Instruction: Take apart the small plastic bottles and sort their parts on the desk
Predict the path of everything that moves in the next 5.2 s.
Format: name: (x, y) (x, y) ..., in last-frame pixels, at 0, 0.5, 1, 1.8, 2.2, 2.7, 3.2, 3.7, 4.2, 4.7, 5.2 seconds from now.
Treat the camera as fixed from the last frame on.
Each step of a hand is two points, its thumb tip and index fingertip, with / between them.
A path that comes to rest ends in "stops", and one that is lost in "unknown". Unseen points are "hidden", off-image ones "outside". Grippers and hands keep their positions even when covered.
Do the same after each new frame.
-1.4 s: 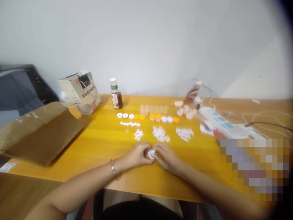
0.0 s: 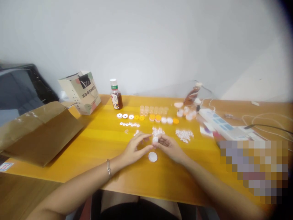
white plastic gear: (156, 140) (155, 138) (154, 140) (154, 141) (155, 142) (156, 138) (156, 139) (164, 131) (161, 132) hidden hidden
left hand: (152, 148)/(153, 137) (154, 140)/(155, 136) (153, 144)/(154, 138) (151, 144)/(156, 139) (153, 145)/(158, 140) (150, 141)/(152, 135) (151, 144)/(155, 137) (148, 141)/(151, 134) (148, 140)/(150, 134) (153, 143)/(155, 136) (151, 140)/(153, 142)
right hand: (154, 144)/(155, 144) (156, 140)/(156, 139) (155, 141)/(156, 141) (154, 140)/(152, 139) (156, 141)/(153, 142) (159, 136)/(157, 135) (157, 137)/(159, 139) (165, 129)/(166, 131) (162, 134)/(163, 135) (157, 138)/(155, 139) (156, 140)/(154, 144)

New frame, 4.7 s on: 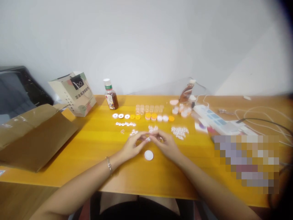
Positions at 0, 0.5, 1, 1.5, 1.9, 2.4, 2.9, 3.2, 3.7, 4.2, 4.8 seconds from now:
white plastic gear: (148, 139) (148, 139) (150, 139) (150, 139) (155, 132) (156, 130) hidden hidden hidden hidden hidden
small white pinion: hidden hidden (147, 139) (146, 140) (145, 139) (146, 138) (147, 138) (158, 130) (185, 129) (184, 129) hidden
left hand: (147, 141)/(150, 134) (146, 138)/(149, 141) (147, 136)/(148, 142) (148, 137)/(147, 142) (146, 136)/(145, 141) (146, 137)/(145, 142) (146, 137)/(146, 142) (147, 139)/(149, 137) (148, 163)/(151, 150) (148, 161)/(151, 152) (151, 161)/(148, 153)
right hand: (151, 136)/(150, 137) (150, 138)/(149, 142) (151, 134)/(152, 139) (150, 136)/(152, 140) (156, 132)/(157, 135) (157, 132)/(157, 132) (147, 144)/(148, 136) (159, 131)/(157, 128) (186, 130)/(186, 130) (182, 129)/(187, 130) (151, 159)/(151, 154)

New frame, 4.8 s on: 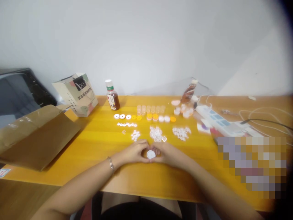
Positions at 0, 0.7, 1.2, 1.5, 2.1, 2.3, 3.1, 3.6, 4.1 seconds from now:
white round bottle plate: (151, 155) (166, 118) stops
tiny white gear: hidden (149, 155) (149, 155) (149, 155) (150, 155) (147, 150) (140, 136) (135, 133) hidden
left hand: (152, 162)/(150, 153) (151, 163)/(151, 153) (151, 162)/(152, 153) (152, 164)/(153, 153) (150, 156)/(151, 157) (151, 155)/(149, 156) (141, 140)/(140, 140) (134, 133)/(135, 134) (153, 156)/(153, 156)
right hand: (152, 160)/(152, 155) (164, 119)/(164, 114) (161, 120)/(162, 117) (152, 164)/(154, 151) (151, 159)/(154, 154) (152, 157)/(155, 154) (152, 157)/(154, 154) (151, 157)/(154, 153) (149, 158)/(154, 153)

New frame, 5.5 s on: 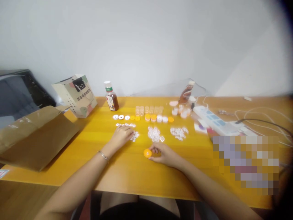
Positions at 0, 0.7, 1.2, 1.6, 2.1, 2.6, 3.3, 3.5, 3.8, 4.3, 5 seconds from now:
orange plastic disc: (147, 153) (148, 153) (148, 151) (136, 131) (128, 117) stops
small white wheel with axle: hidden hidden hidden (146, 152) (146, 152) (146, 152) hidden hidden hidden (147, 153) (138, 125)
left hand: (133, 133)/(132, 134) (144, 152)/(145, 151) (145, 153)/(146, 154) (128, 121)/(128, 122) (127, 118)/(126, 120) (130, 120)/(130, 121) (146, 152)/(146, 152) (146, 152)/(145, 153) (145, 152)/(145, 153) (143, 150)/(143, 150) (121, 134)/(121, 134)
right hand: (150, 157)/(150, 153) (150, 157)/(150, 153) (149, 160)/(149, 151) (149, 157)/(149, 151) (150, 157)/(149, 151) (149, 157)/(149, 151) (148, 153)/(150, 155) (149, 153)/(151, 156) (150, 153)/(150, 156) (148, 154)/(148, 154) (140, 125)/(140, 125)

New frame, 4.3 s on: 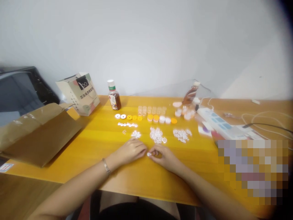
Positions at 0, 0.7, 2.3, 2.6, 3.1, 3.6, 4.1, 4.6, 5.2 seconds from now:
small white wheel with axle: (149, 154) (141, 125) stops
clear plastic bottle cover: hidden (177, 113) hidden (149, 152) (149, 155) (147, 153) (147, 155) (147, 153) (147, 151)
small bottle base with white plate: hidden (177, 115) hidden (149, 154) (149, 157) (147, 155) (147, 157) (147, 155) (147, 154)
left hand: (145, 151)/(144, 151) (123, 133)/(123, 133) (130, 143)/(130, 142) (145, 155)/(153, 150) (148, 156)/(153, 154) (149, 163)/(155, 150) (149, 161)/(156, 149) (148, 162)/(155, 152) (148, 161)/(146, 152)
right hand: (150, 155)/(150, 155) (142, 126)/(142, 126) unknown

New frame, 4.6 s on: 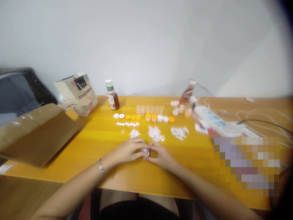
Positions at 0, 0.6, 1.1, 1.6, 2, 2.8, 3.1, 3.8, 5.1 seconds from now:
clear plastic bottle cover: (146, 151) (146, 149) (145, 151) (148, 145) (157, 101) (147, 109) stops
white plastic gear stack: (146, 151) (146, 150) (144, 151) (144, 150) (146, 150) (146, 151) (146, 151) (147, 149) (149, 139)
left hand: (147, 159)/(154, 150) (146, 159)/(145, 150) (144, 158)/(145, 152) (145, 156)/(145, 150) (145, 157)/(146, 149) (146, 157)/(146, 150) (145, 158)/(147, 149) (148, 155)/(145, 151) (148, 141)/(149, 137)
right hand: (145, 158)/(144, 153) (145, 159)/(144, 152) (144, 154)/(144, 152) (147, 146)/(148, 141) (158, 102)/(157, 98) (147, 112)/(149, 107) (147, 109)/(149, 106) (148, 151)/(147, 153) (148, 139)/(148, 143)

